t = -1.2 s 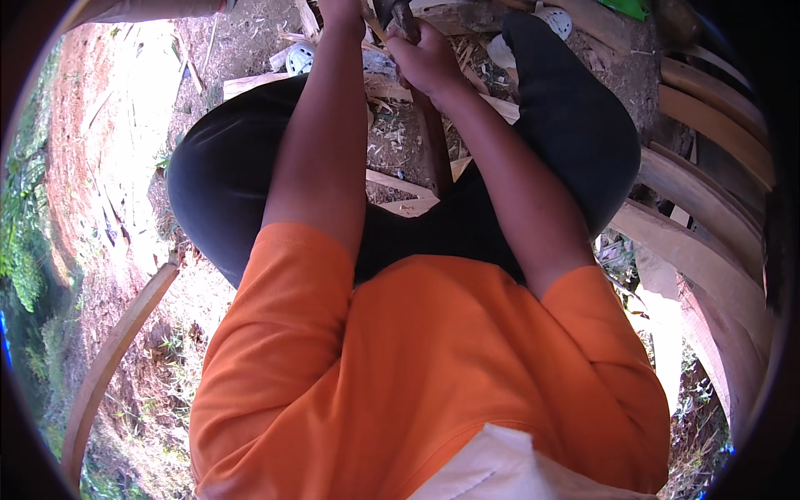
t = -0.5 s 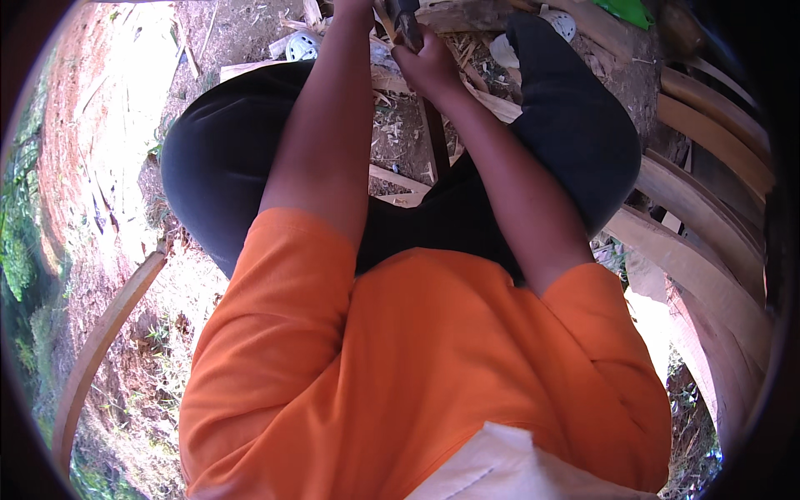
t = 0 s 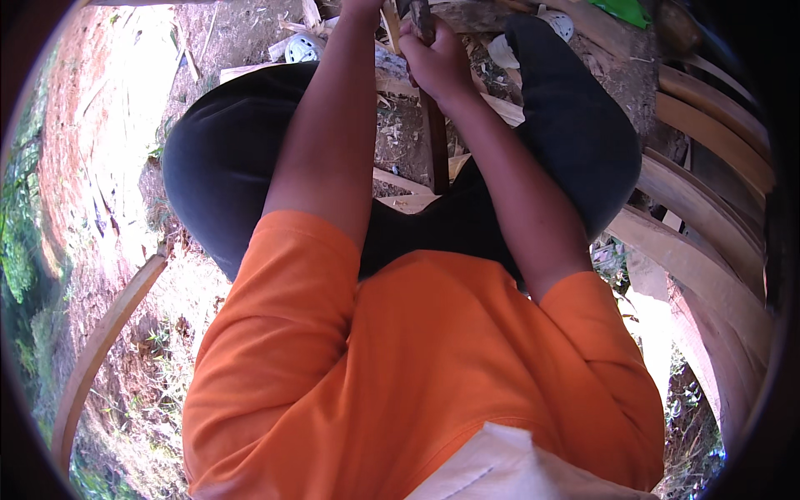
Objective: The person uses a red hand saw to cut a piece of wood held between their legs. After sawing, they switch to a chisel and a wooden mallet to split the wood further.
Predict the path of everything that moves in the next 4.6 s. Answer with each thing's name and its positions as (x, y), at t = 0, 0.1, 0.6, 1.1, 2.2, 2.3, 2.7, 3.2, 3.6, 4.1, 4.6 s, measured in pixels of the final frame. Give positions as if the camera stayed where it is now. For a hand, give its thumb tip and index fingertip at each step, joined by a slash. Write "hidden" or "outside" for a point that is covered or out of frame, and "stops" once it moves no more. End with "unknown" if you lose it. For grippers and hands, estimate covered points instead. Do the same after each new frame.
right hand: (405, 32)/(406, 29) (403, 27)/(407, 24) (408, 43)/(408, 39) (404, 41)/(408, 37) (399, 51)/(403, 55) (400, 49)/(401, 53) (398, 40)/(402, 41) (406, 49)/(408, 55) (406, 48)/(410, 51) (411, 53)/(415, 59) (403, 66)/(409, 66)

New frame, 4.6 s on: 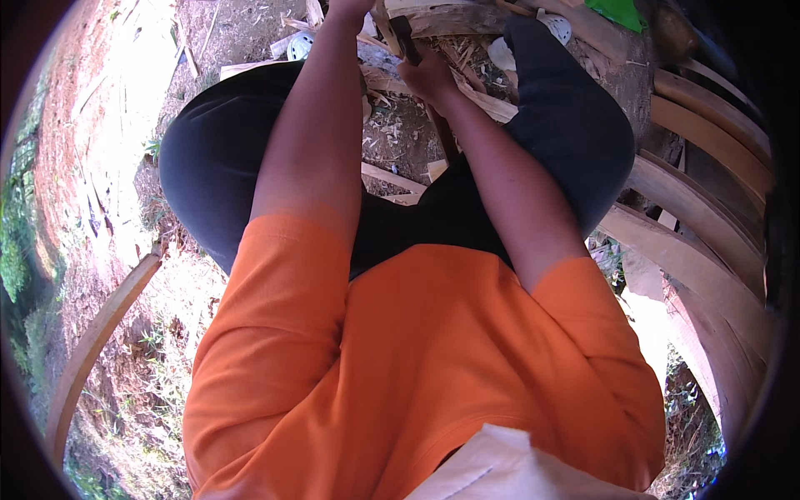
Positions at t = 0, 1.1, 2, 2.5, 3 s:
claw hammer with dark wooden handle: (429, 97) (440, 114) (415, 94) (414, 98) (445, 121)
light wooden slat: (384, 24) (367, 22) (368, 18) (361, 14) (357, 22)
right hand: (400, 65)/(406, 65) (429, 65)/(430, 73) (387, 25)/(387, 31) (381, 57)/(388, 57) (441, 78)/(449, 81)

